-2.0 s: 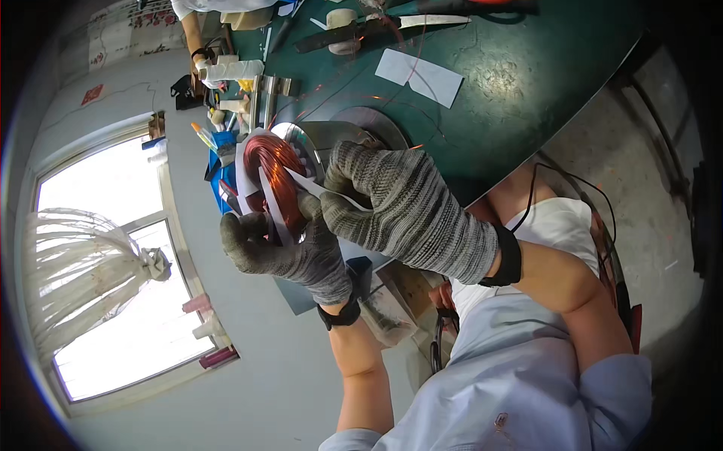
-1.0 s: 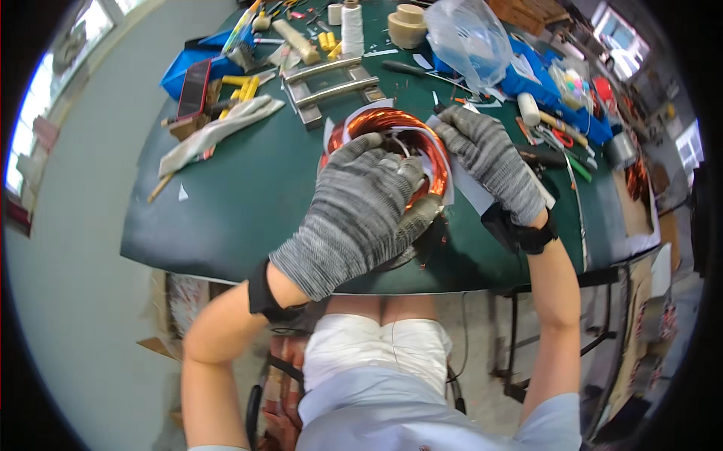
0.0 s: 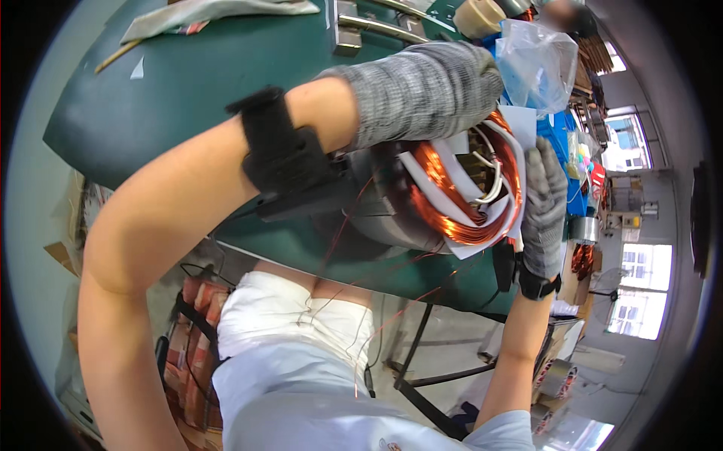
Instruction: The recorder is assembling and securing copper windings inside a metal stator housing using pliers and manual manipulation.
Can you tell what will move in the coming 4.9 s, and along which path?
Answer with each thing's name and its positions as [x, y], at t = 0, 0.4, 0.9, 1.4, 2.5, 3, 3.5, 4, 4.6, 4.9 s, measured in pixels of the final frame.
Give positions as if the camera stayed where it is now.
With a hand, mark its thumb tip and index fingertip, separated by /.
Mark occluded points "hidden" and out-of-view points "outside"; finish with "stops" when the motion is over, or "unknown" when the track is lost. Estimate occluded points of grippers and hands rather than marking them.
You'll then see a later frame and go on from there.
metal stator with copper windings: [443, 186] [453, 190] [458, 187] [439, 180] [431, 171] [427, 165] [440, 183] [438, 184] [446, 189] [453, 194]
flat blade tool with black taped handle: [501, 206] [501, 206] [501, 206] [501, 206] [501, 206] [501, 206] [553, 215] [624, 229] [580, 143] [580, 156]
white insulation paper piece: [517, 124] [524, 115] [527, 143] [499, 112] [498, 147] [497, 135] [515, 147] [510, 139] hidden hidden
left hand: [478, 107]/[491, 87] [485, 100]/[485, 76] [490, 75]/[474, 60] [485, 96]/[501, 95] [492, 107]/[481, 105] [468, 102]/[475, 106] [495, 122]/[496, 119] [491, 112]/[493, 108] [459, 108]/[492, 104] [499, 128]/[512, 113]
right hand: [520, 169]/[521, 142] [522, 152]/[525, 130] [517, 159]/[518, 133] [502, 146]/[510, 123] [502, 141]/[497, 130] [529, 172]/[510, 162] [489, 172]/[500, 164] [661, 225]/[629, 240] [619, 130]/[594, 158] [624, 136]/[598, 174]

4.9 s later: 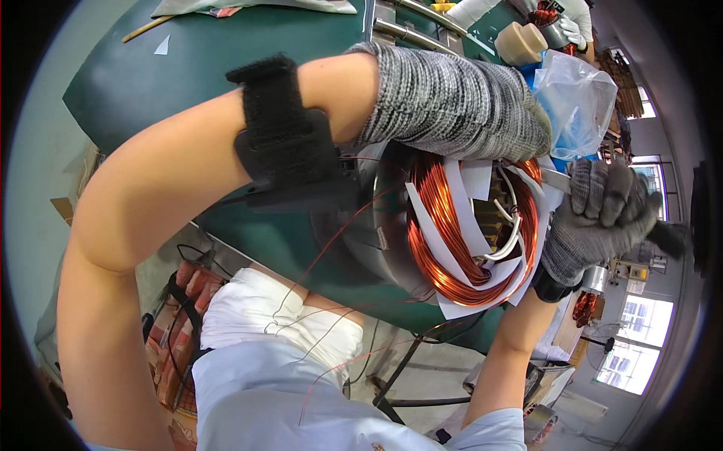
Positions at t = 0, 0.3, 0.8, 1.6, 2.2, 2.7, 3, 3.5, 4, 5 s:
metal stator with copper windings: [465, 225] [468, 231] [446, 220] [448, 220] [442, 199] [446, 195] [449, 195] [447, 191] [446, 198] [442, 198]
flat blade tool with black taped handle: [610, 205] [577, 290] [561, 183] [570, 181] [506, 243] stops
left hand: [527, 160]/[543, 145] [513, 172]/[543, 161] [536, 162]/[532, 150] [525, 145]/[524, 142] [517, 148]/[513, 149] [503, 137]/[506, 135] [478, 112]/[475, 108] [511, 134]/[510, 138] [518, 143]/[513, 144] [520, 145]/[511, 150]
right hand: [656, 189]/[623, 226] [614, 300]/[571, 288] [554, 201]/[557, 179] [541, 202]/[535, 184] [548, 202]/[538, 182] [540, 198]/[522, 183] [550, 209]/[542, 196] [529, 180]/[522, 172] [534, 197]/[527, 192] [535, 200]/[521, 192]

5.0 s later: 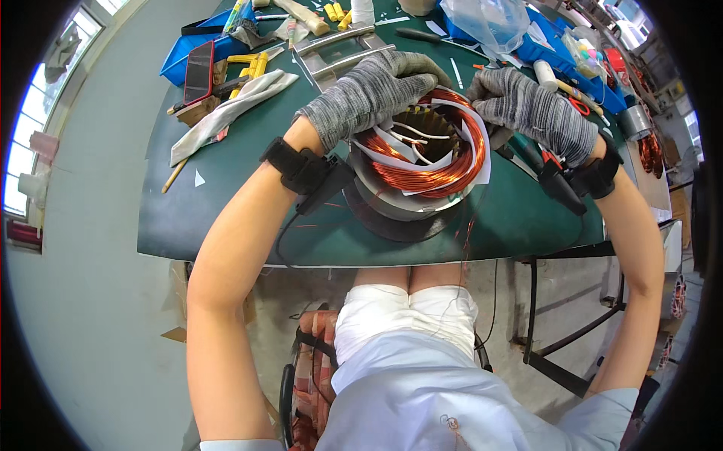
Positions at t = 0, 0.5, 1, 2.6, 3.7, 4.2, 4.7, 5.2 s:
metal stator with copper windings: [420, 152] [418, 149] [416, 159] [432, 157] [453, 151] [422, 152] [408, 155] [415, 154]
needle-nose pliers: hidden hidden hidden [563, 137] [470, 171] [483, 146] [469, 157] [505, 168]
left hand: [435, 82]/[441, 87] [420, 93]/[414, 86] [380, 90]/[393, 71] [453, 121]/[447, 125] [460, 125]/[451, 127] [406, 106]/[419, 93] [415, 93]/[420, 101] [434, 89]/[439, 93]
right hand: [470, 106]/[466, 108] [507, 182]/[507, 166] [567, 153]/[567, 148] [572, 174]/[549, 166] [491, 187]/[478, 179] [509, 162]/[500, 169] [492, 178]/[488, 166] [512, 192]/[514, 175]

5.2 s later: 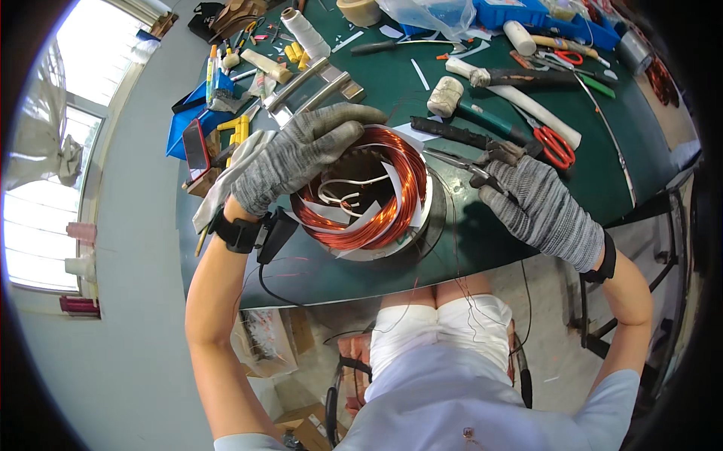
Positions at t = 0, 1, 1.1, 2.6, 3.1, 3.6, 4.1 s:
metal stator with copper windings: [361, 194] [394, 197] [391, 198] [394, 176] [360, 190] [369, 198] [363, 192]
needle-nose pliers: [474, 171] [474, 141] [469, 146] [368, 111] [476, 183] [436, 194] [445, 175]
left hand: [355, 125]/[373, 120] [367, 133]/[387, 122] [361, 137]/[381, 125] [353, 116]/[372, 95] [347, 121]/[356, 119] [394, 149]/[380, 140] [344, 126]/[369, 115]
right hand: [487, 197]/[490, 174] [474, 157]/[503, 161] [468, 163]/[492, 161] [387, 107]/[392, 89] [475, 209]/[483, 187] [473, 222]/[475, 193] [499, 174]/[500, 157]

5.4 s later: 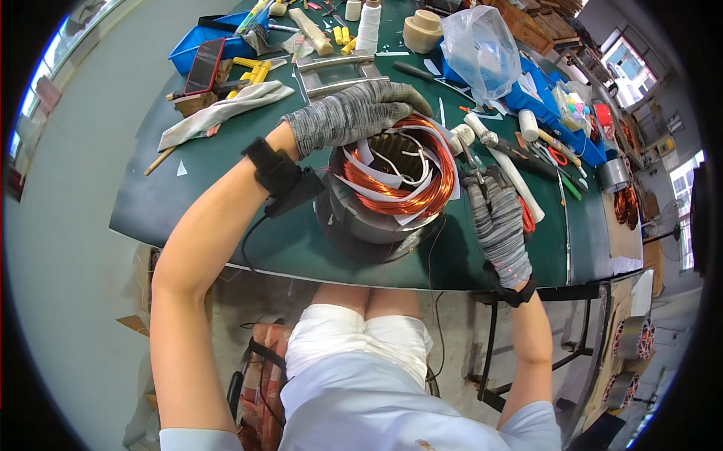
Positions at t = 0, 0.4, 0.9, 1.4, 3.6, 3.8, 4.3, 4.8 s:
metal stator with copper windings: [393, 178] [403, 185] [422, 201] [399, 171] [409, 172] [397, 176] [392, 179] [382, 175]
needle-nose pliers: [474, 167] [450, 173] [515, 214] [445, 129] [509, 200] [480, 170] [474, 153] [518, 201]
left hand: [413, 110]/[429, 115] [406, 116]/[430, 119] [442, 133]/[445, 113] [455, 191]/[462, 162] [390, 159]/[381, 130] [404, 112]/[417, 111] [394, 118]/[412, 114] [400, 116]/[406, 112]
right hand: [474, 195]/[473, 182] [462, 208]/[461, 194] [527, 235]/[525, 210] [505, 131]/[504, 112] [501, 214]/[499, 213] [474, 198]/[476, 184] [458, 181]/[463, 159] [463, 213]/[467, 205]

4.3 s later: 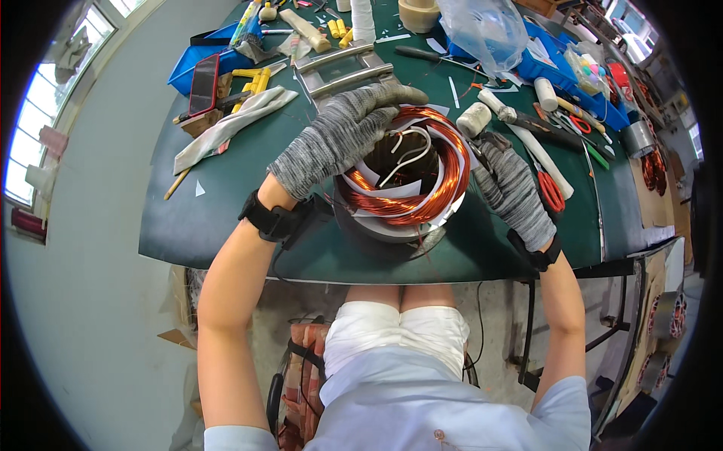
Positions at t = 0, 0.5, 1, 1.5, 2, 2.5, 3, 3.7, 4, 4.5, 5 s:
metal stator with copper windings: [404, 175] [393, 173] [413, 171] [405, 165] [416, 174] [404, 172] [398, 149] [399, 165] [398, 166] [399, 163] [406, 159]
needle-nose pliers: [479, 152] [541, 197] [539, 223] stops
large red-handled scissors: [548, 186] [548, 186] [538, 183] [516, 220] [478, 217] [490, 201] [508, 206] [541, 142] [536, 146] [506, 165] [498, 162]
left hand: [396, 111]/[415, 102] [400, 109]/[409, 102] [413, 188]/[406, 151] [425, 203]/[402, 168] [416, 127]/[411, 100] [413, 129]/[432, 103] [466, 177]/[456, 133] [481, 198]/[485, 166] [480, 200]/[483, 167] [472, 194]/[473, 163] [482, 194]/[477, 169]
right hand: [476, 167]/[479, 142] [486, 200]/[490, 190] [545, 187]/[543, 167] [500, 246]/[524, 194] [470, 217]/[482, 175] [486, 197]/[485, 162] [512, 206]/[494, 163] [539, 137]/[501, 122] [536, 145]/[494, 119] [502, 141]/[465, 119] [503, 147]/[480, 130]

